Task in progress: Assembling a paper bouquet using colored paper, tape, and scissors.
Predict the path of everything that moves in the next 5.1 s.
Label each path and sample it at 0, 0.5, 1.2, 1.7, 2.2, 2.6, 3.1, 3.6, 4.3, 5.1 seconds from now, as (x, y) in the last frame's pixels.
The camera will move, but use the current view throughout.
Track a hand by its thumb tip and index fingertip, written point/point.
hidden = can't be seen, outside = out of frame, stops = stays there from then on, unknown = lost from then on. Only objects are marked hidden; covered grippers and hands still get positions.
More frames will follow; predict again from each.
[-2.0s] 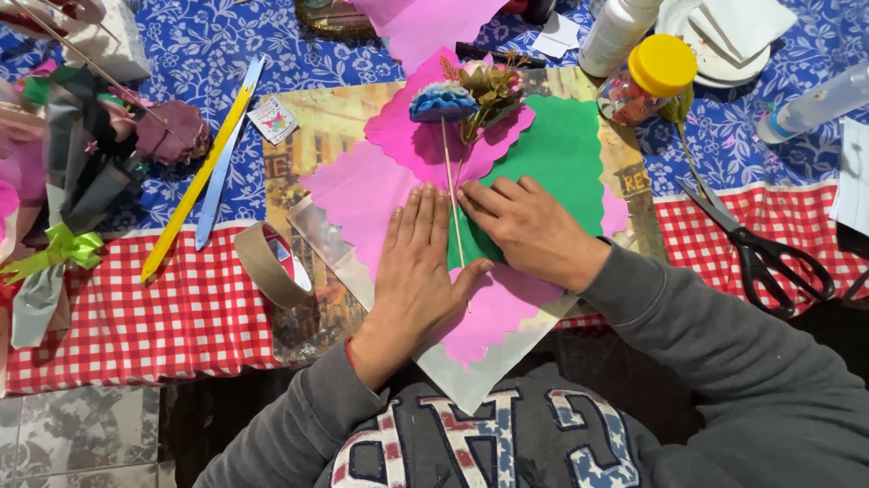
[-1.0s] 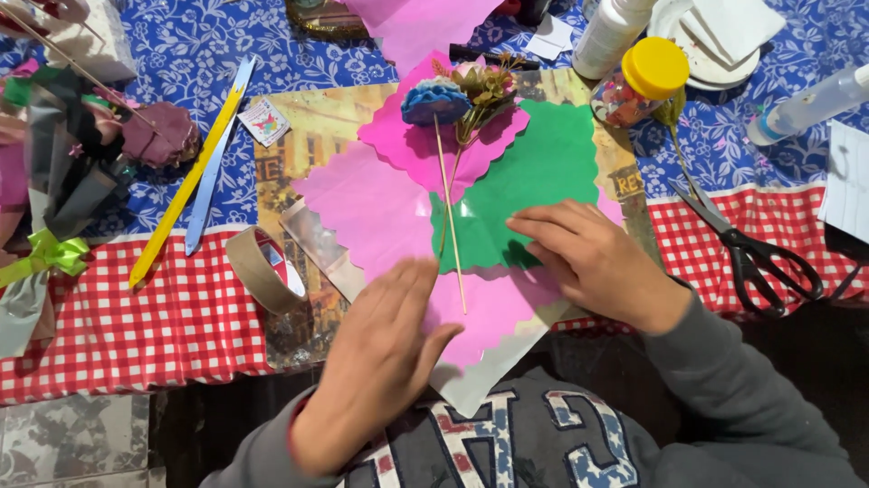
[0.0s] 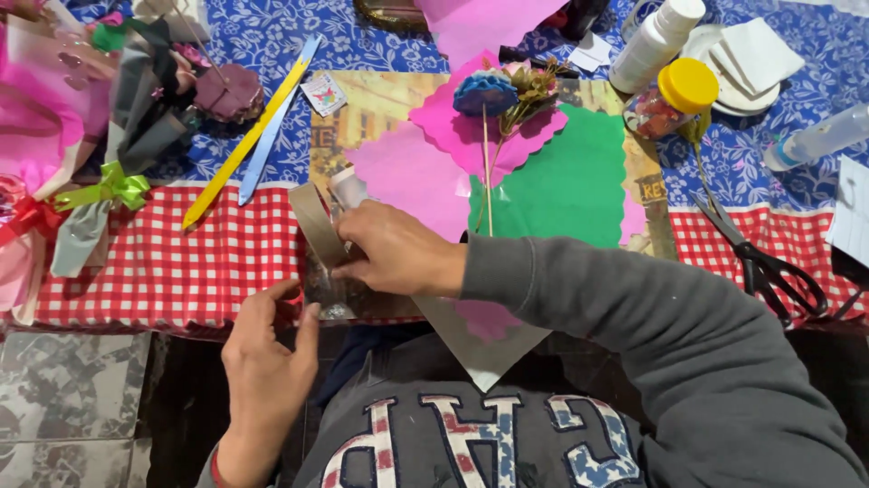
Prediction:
roll of clear tape: (319, 225) (319, 226) (330, 221) (353, 218) stops
left hand: (312, 307)/(291, 285) (324, 310)/(293, 267) (353, 314)/(329, 283) (458, 343)/(479, 316) (477, 249)/(465, 244) (476, 242)/(460, 240) (438, 286)/(429, 277) (411, 317)/(425, 285) (420, 293)/(430, 263) (425, 277)/(433, 250)
right hand: (339, 280)/(345, 243) (337, 279)/(329, 249) (353, 263)/(357, 234) (543, 360)/(509, 297) (542, 263)/(544, 261) (530, 263)/(543, 268) (534, 269)/(546, 274) (541, 337)/(565, 322) (546, 329)/(541, 314) (547, 328)/(538, 318)

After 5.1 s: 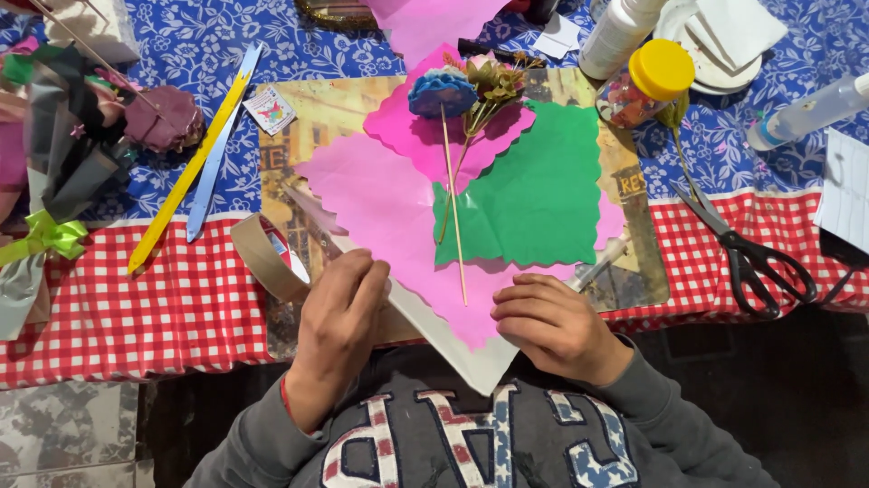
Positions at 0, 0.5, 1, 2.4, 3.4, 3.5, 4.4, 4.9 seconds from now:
left hand: (379, 291)/(382, 264) (364, 297)/(372, 253) (436, 296)/(423, 286) (491, 363)/(478, 274) (490, 370)/(474, 272) (491, 366)/(474, 271) (438, 401)/(403, 304) (421, 390)/(386, 314)
right hand: (514, 329)/(502, 323) (514, 278)/(526, 283) (497, 281)/(518, 284) (493, 291)/(496, 236) (458, 345)/(464, 249) (456, 347)/(466, 246) (446, 344)/(437, 264) (449, 342)/(435, 263)

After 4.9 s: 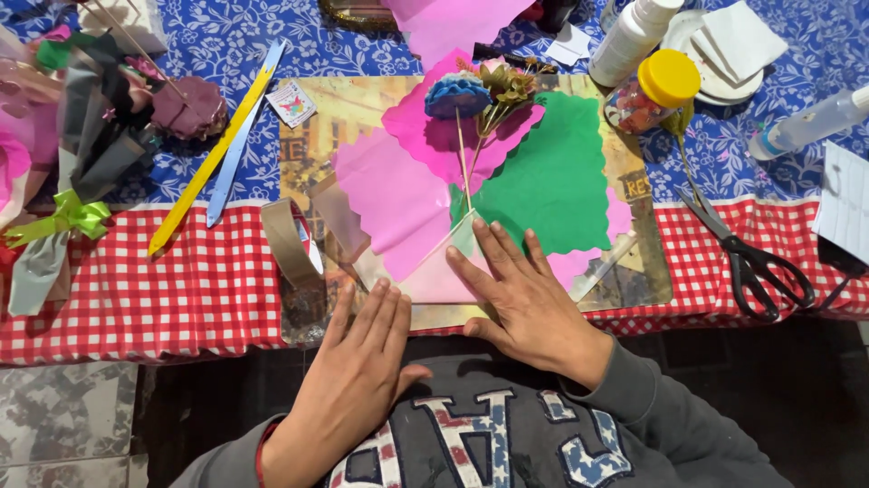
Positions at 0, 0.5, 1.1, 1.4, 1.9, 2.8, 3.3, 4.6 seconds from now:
roll of clear tape: (292, 244) (292, 244) (288, 235) (265, 303) (285, 255) (297, 199) (289, 217) (268, 195)
left hand: (430, 371)/(399, 297) (355, 357)/(338, 337) (280, 321)/(254, 297) (307, 337)/(270, 289) (322, 367)/(285, 308) (300, 338)/(301, 321) (307, 348)/(309, 337) (314, 384)/(315, 374)
right hand: (458, 328)/(448, 250) (479, 362)/(472, 300) (300, 291)/(287, 262) (299, 379)/(284, 357) (306, 369)/(291, 346) (302, 281)/(279, 247) (297, 295)/(277, 275) (409, 222)/(400, 199)

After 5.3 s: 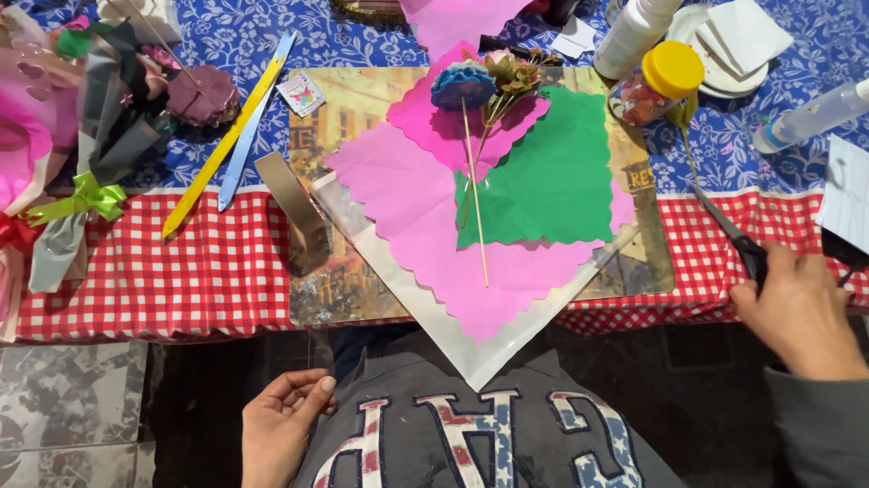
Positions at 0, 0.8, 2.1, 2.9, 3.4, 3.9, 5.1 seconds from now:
black-handled scissors: (744, 245) (421, 381) (756, 255) stops
left hand: (328, 383)/(326, 375) (299, 382)/(305, 379) (474, 289)/(463, 288) (494, 296)/(508, 280) (455, 346)/(489, 307) (458, 285)/(452, 280) (489, 312)/(498, 260)
right hand: (742, 281)/(776, 249) (460, 376)/(426, 350) (731, 285)/(793, 277) (531, 301)/(534, 300) (545, 363)/(561, 269) (551, 276)/(585, 229) (507, 305)/(519, 235)

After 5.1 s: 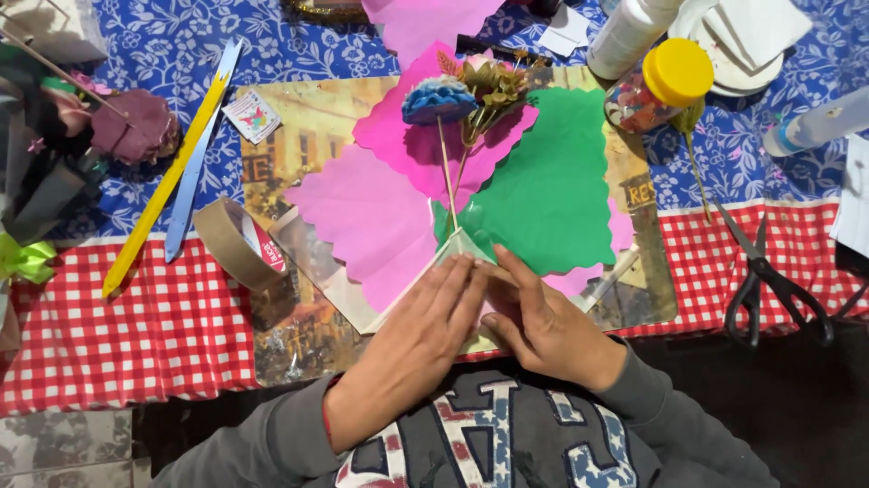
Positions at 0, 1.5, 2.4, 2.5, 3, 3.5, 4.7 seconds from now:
left hand: (467, 329)/(476, 272) (497, 371)/(470, 266) (498, 380)/(472, 268) (499, 380)/(473, 267) (500, 380)/(472, 267) (500, 380)/(473, 269) (494, 361)/(464, 260)
right hand: (487, 319)/(498, 247) (446, 243)/(458, 216) (445, 235)/(463, 189) (440, 226)/(464, 185) (441, 233)/(460, 207) (442, 229)/(465, 207) (629, 313)/(593, 302)

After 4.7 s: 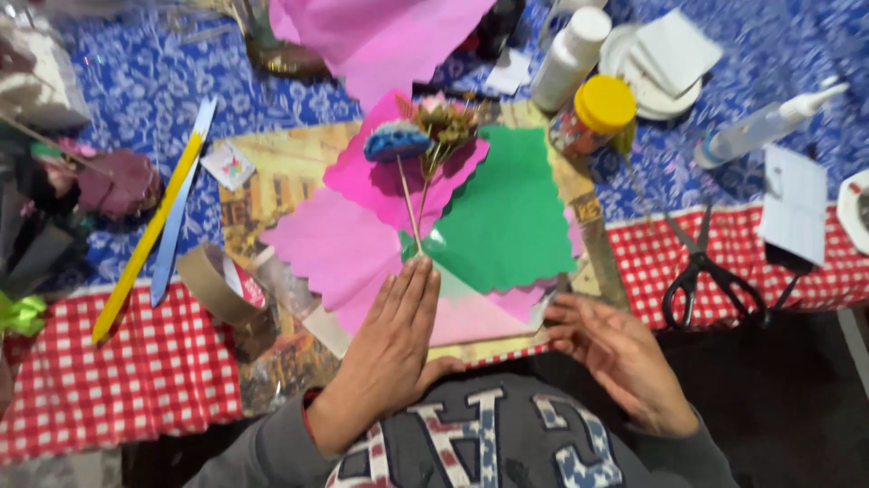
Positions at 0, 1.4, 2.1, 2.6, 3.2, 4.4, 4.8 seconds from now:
flower bouquet with pink and green paper wrap: (425, 233) (428, 234) (435, 241) (432, 245) (413, 255) (400, 256) (398, 257)
left hand: (465, 365)/(429, 273) (461, 356)/(432, 271) (454, 358)/(440, 281) (402, 337)/(415, 278) (384, 343)/(385, 290) (369, 343)/(372, 290) (371, 335)/(360, 289)
right hand: (587, 310)/(557, 304) (528, 296)/(528, 302) (541, 335)/(531, 351) (495, 356)/(478, 314) (486, 217)/(507, 160) (454, 220)/(424, 216) (449, 219)/(421, 223)

